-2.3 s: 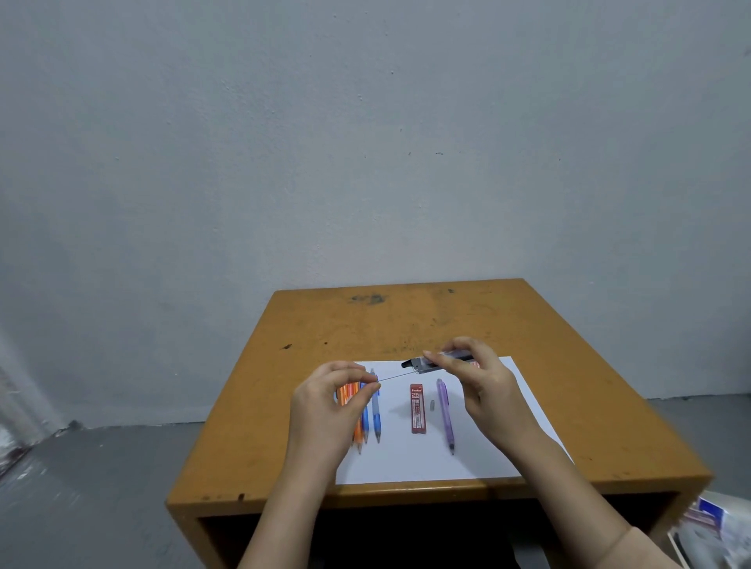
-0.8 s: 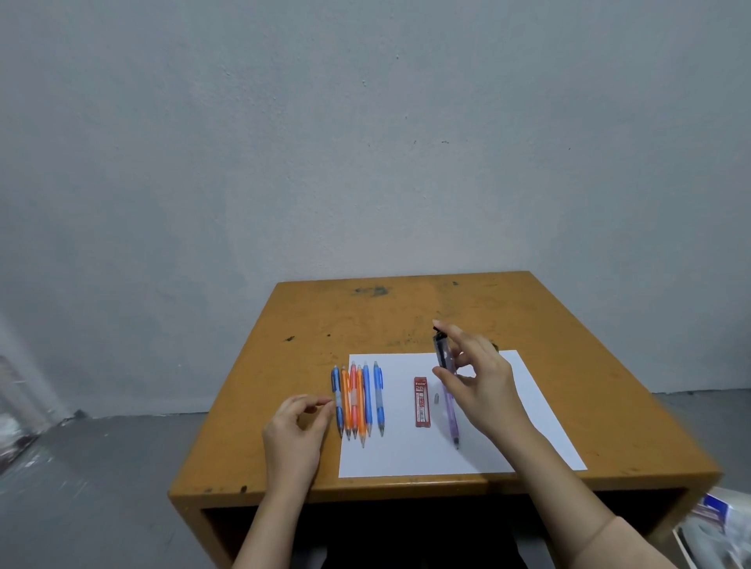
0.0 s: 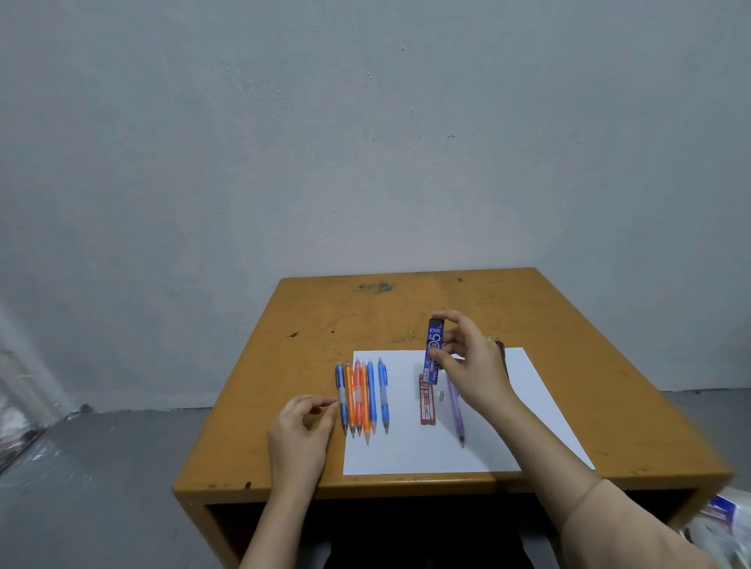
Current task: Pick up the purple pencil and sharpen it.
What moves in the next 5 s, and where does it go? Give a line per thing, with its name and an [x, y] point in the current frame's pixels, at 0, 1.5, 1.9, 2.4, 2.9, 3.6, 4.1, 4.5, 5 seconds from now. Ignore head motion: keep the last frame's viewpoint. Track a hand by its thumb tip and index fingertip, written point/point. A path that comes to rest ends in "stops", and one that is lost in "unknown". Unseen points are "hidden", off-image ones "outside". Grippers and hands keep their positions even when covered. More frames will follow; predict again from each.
purple mechanical pencil: [456, 411] [456, 411] [456, 411] [456, 408] [466, 401] [480, 389] [481, 398] [475, 397] [471, 400]
blue lead refill case: [433, 350] [414, 394] stops
thin pencil lead: hidden hidden hidden hidden hidden [394, 390] [403, 400] stops
left hand: [337, 401]/[338, 398] [339, 406]/[339, 401] [340, 407]/[340, 402] [340, 407]/[340, 402] [344, 406]/[344, 402] [374, 400]/[376, 393] [383, 409]/[384, 396] [379, 413]/[381, 401] [379, 412]/[380, 400]
right hand: [431, 348]/[432, 314] [410, 368]/[407, 351] [444, 360]/[438, 345] [456, 396]/[457, 364] [460, 394]/[465, 366] [444, 375]/[440, 363] [432, 383]/[430, 368] [428, 388]/[423, 376] [424, 392]/[417, 384]

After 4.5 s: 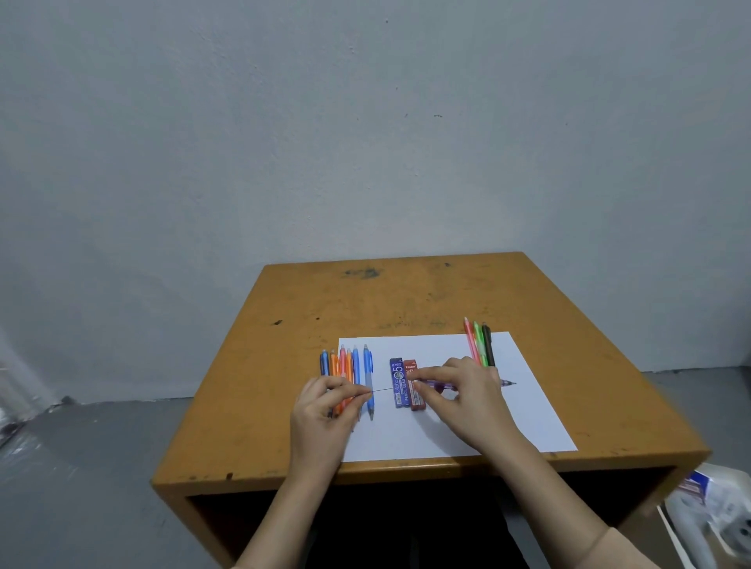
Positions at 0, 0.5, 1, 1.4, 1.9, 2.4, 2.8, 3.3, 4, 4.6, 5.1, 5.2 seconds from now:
purple mechanical pencil: [459, 382] [455, 386] [455, 386] [452, 387] [446, 389] [443, 386] [439, 386] [436, 386] [426, 388] [406, 355] [375, 382] [376, 383]
thin pencil lead: [386, 389] [387, 390] [388, 392] [387, 393] [386, 395] [379, 383] [375, 379] [372, 379] hidden hidden hidden hidden
left hand: [364, 399]/[365, 388] [364, 398]/[364, 387] [365, 401]/[366, 386] [366, 399]/[367, 389] [367, 400]/[369, 389] [371, 398]/[361, 374] [363, 396]/[357, 376] [361, 397]/[352, 369] [383, 405]/[376, 372] [382, 405]/[369, 365] [372, 403]/[369, 377] [371, 402]/[369, 379]
right hand: [413, 374]/[408, 362] [409, 378]/[402, 370] [406, 379]/[400, 371] [404, 381]/[396, 372] [397, 383]/[389, 376] [396, 373]/[391, 365] [394, 370]/[388, 362] [392, 370]/[386, 362] [380, 371]/[377, 363] [407, 326]/[406, 311] [397, 352]/[396, 342] [405, 350]/[409, 336]

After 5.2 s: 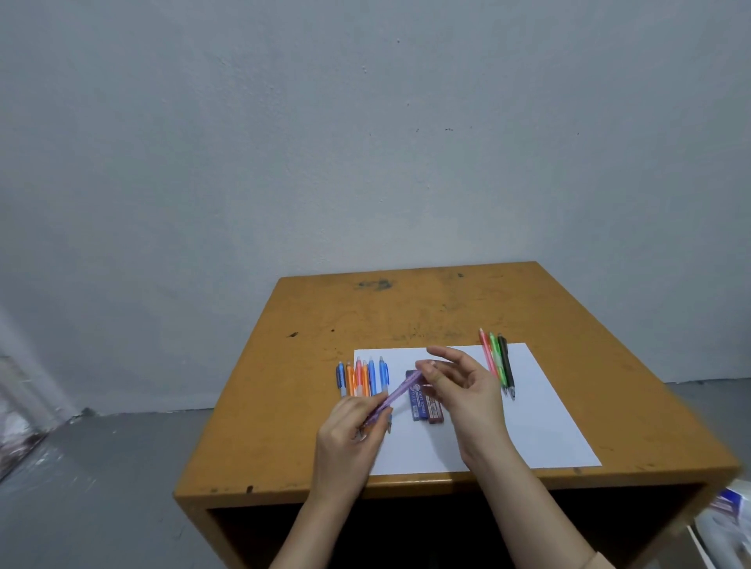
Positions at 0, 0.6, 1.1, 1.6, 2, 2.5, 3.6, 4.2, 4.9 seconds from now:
purple mechanical pencil: [394, 395] [388, 384] [388, 385] [392, 389] [394, 391] [396, 389] [440, 388] [455, 387] [456, 385]
small clear pencil cap: [445, 394] [445, 394] [442, 390] [434, 361] [433, 366] [434, 364] [474, 351] [503, 361] [505, 363]
left hand: [389, 414]/[386, 392] [376, 408]/[373, 386] [377, 408]/[372, 386] [379, 409]/[377, 389] [384, 409]/[384, 390] [385, 410]/[384, 390] [433, 406]/[421, 392] [375, 376]/[426, 415] [373, 369]/[429, 414]
right hand: [423, 363]/[426, 348] [459, 387]/[453, 372] [446, 385]/[439, 380] [438, 362]/[437, 350] [436, 364]/[436, 351] [436, 364]/[435, 351] [464, 343]/[453, 349] [500, 341]/[489, 372] [500, 348]/[494, 371]

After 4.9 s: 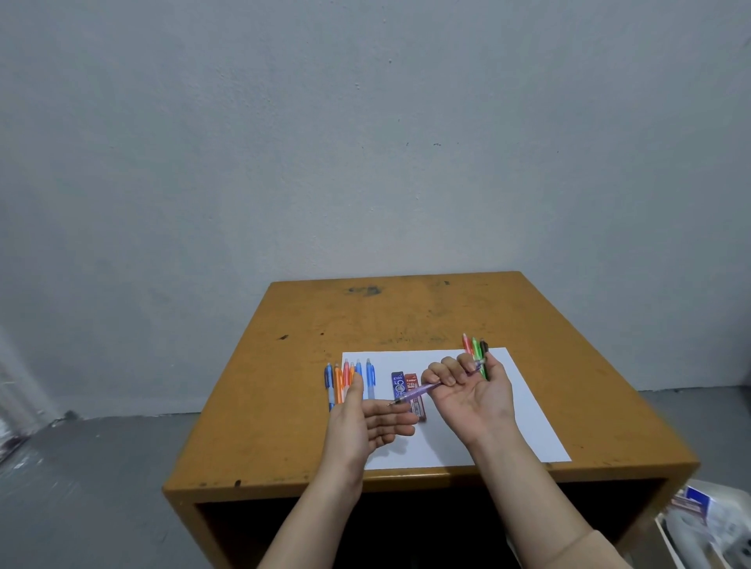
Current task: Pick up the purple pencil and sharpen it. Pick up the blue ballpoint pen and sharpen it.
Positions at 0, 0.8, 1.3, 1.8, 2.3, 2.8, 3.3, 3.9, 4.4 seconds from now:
purple mechanical pencil: [437, 384] [435, 381] [434, 365] [432, 361] [456, 348] [492, 366] [491, 373] stops
small clear pencil cap: [481, 363] [482, 355] [468, 336] [461, 327] [462, 307] hidden hidden hidden hidden
left hand: [359, 368]/[411, 411] [389, 370]/[416, 390] [409, 388]/[403, 371] [408, 395]/[403, 381] [356, 386]/[350, 374] [330, 393]/[320, 380] stops
right hand: [479, 350]/[472, 371] [481, 337]/[469, 363] [470, 332]/[467, 329] [441, 338]/[455, 316] [454, 320]/[461, 304] [484, 341]/[486, 334] [486, 344]/[487, 342] [482, 342]/[478, 333] [390, 353]/[384, 343]

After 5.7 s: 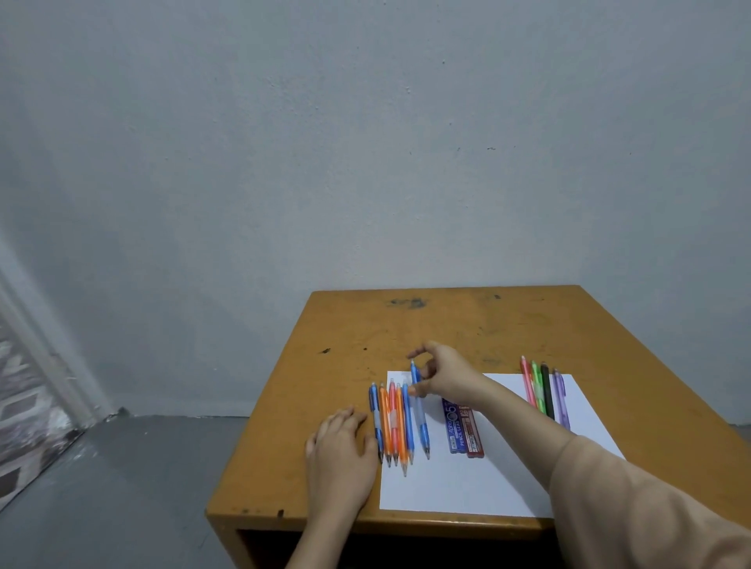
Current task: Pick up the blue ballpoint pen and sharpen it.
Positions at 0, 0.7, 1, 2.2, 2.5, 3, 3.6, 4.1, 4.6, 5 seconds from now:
blue mechanical pencil: [420, 408] [447, 407] [476, 434] [467, 437] [459, 434] [433, 420] [417, 415] [417, 416] [421, 418] [423, 419]
small clear pencil cap: [413, 361] [442, 335] [470, 357] [492, 405] [490, 406] [499, 379] [474, 388] stops
tiny white pencil eraser: hidden hidden hidden hidden hidden [462, 387] [443, 377] [446, 379] [449, 380] [452, 382]
left hand: [374, 421]/[362, 399] [372, 417]/[371, 402] [419, 440]/[422, 422] [422, 439]/[422, 417] [415, 438]/[415, 416] [406, 430]/[404, 412] [397, 421]/[391, 403] stops
right hand: [409, 392]/[407, 360] [428, 365]/[436, 326] [449, 381]/[464, 348] [491, 410]/[487, 396] [493, 408]/[488, 398] [504, 382]/[500, 376] [477, 383]/[473, 387] [476, 389]/[472, 393] [468, 382]/[460, 369] [456, 376]/[453, 378]

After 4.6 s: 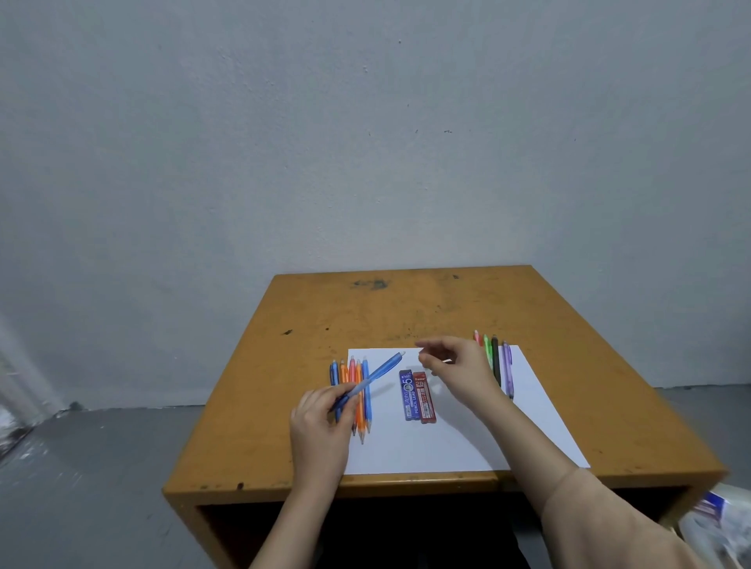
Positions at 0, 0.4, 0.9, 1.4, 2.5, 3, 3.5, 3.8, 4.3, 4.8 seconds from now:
blue mechanical pencil: [367, 381] [368, 383] [368, 383] [365, 382] [366, 381] [366, 380] [371, 382] [386, 370] [436, 354] [443, 393]
tiny white pencil eraser: [404, 353] [407, 354] [408, 353] [429, 344] [435, 362] hidden hidden hidden hidden [432, 369]
left hand: [357, 395]/[351, 378] [357, 396]/[354, 378] [359, 396]/[354, 377] [356, 394]/[351, 379] [357, 395]/[352, 380] [359, 396]/[355, 378] [368, 402]/[365, 384] [376, 403]/[373, 382] [351, 380]/[342, 364] [320, 382]/[306, 369]
right hand: [422, 354]/[415, 343] [409, 348]/[406, 350] [409, 348]/[406, 350] [434, 340]/[429, 343] [446, 358]/[434, 358] [403, 358]/[406, 342] [392, 364]/[399, 341] [400, 349]/[407, 326] [446, 331]/[448, 314] [440, 364]/[439, 355]

